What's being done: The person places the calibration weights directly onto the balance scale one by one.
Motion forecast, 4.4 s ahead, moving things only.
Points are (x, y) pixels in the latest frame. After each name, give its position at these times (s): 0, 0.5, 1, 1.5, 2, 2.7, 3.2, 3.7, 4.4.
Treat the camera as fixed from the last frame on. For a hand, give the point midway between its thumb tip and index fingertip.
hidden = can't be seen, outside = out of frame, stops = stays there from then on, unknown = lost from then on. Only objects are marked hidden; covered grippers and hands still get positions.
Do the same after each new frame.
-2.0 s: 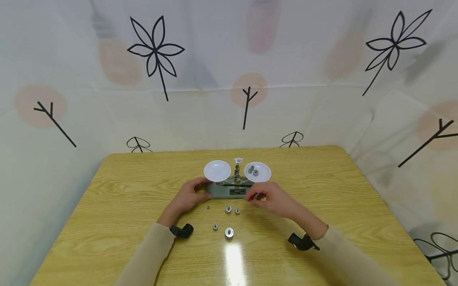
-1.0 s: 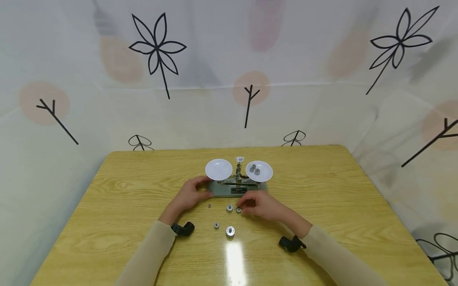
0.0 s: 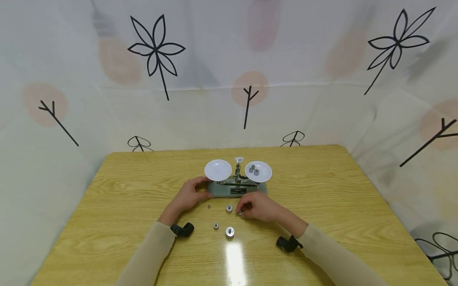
small silver calibration weight: (240, 214) (242, 214) (242, 212) (245, 210) (251, 208) (259, 201) (267, 195) (271, 186) (268, 175)
right hand: (245, 217) (245, 216) (248, 214) (252, 211) (257, 209) (266, 202) (273, 198) (276, 189) (275, 179)

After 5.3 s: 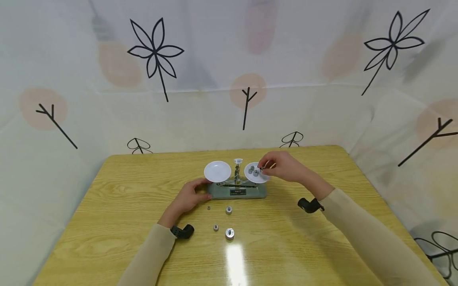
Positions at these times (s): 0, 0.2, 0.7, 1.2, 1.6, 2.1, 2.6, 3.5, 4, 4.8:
right hand: (268, 171) (267, 171) (265, 171) (265, 172) (266, 172) (269, 169) (275, 168) (276, 179) (270, 186) (264, 187)

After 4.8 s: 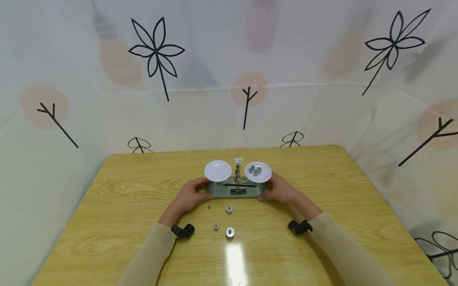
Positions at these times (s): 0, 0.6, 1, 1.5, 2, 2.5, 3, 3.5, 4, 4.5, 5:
left hand: (218, 189) (218, 188) (216, 186) (212, 187) (216, 201) (219, 210) (218, 211) (218, 213) (218, 215) (218, 215) (218, 210)

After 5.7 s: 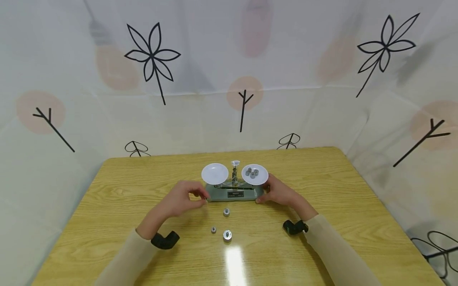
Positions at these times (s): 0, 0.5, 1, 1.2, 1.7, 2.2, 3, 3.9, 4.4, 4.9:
tiny silver calibration weight: (207, 199) (202, 187) (203, 178) (205, 175) (212, 169) (216, 168) stops
left hand: (214, 202) (209, 190) (210, 181) (212, 178) (217, 171) (221, 169) (225, 169) (223, 167) (217, 170) (210, 177)

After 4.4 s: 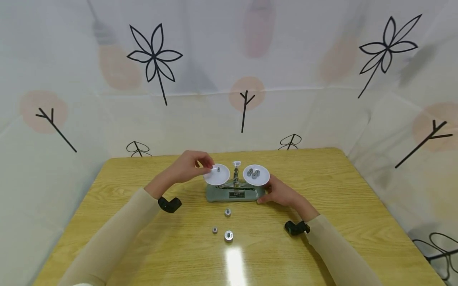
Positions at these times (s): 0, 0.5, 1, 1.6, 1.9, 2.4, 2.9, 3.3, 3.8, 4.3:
left hand: (218, 170) (211, 177) (207, 194) (213, 212) (217, 222) (221, 231) (222, 236) (222, 237) (221, 237) (219, 230)

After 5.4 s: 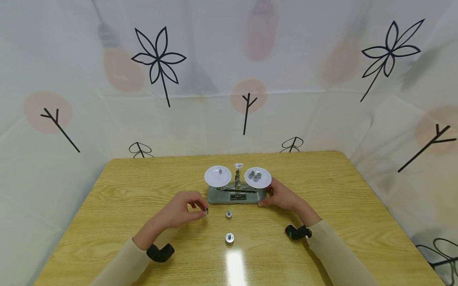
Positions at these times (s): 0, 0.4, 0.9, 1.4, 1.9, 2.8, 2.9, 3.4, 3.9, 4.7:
small silver calibration weight: (206, 211) (205, 204) (205, 197) (205, 188) (208, 181) (215, 175) (216, 175) (221, 176) stops
left hand: (213, 213) (212, 207) (212, 199) (212, 190) (214, 183) (221, 177) (222, 177) (227, 179) (229, 177) (216, 177)

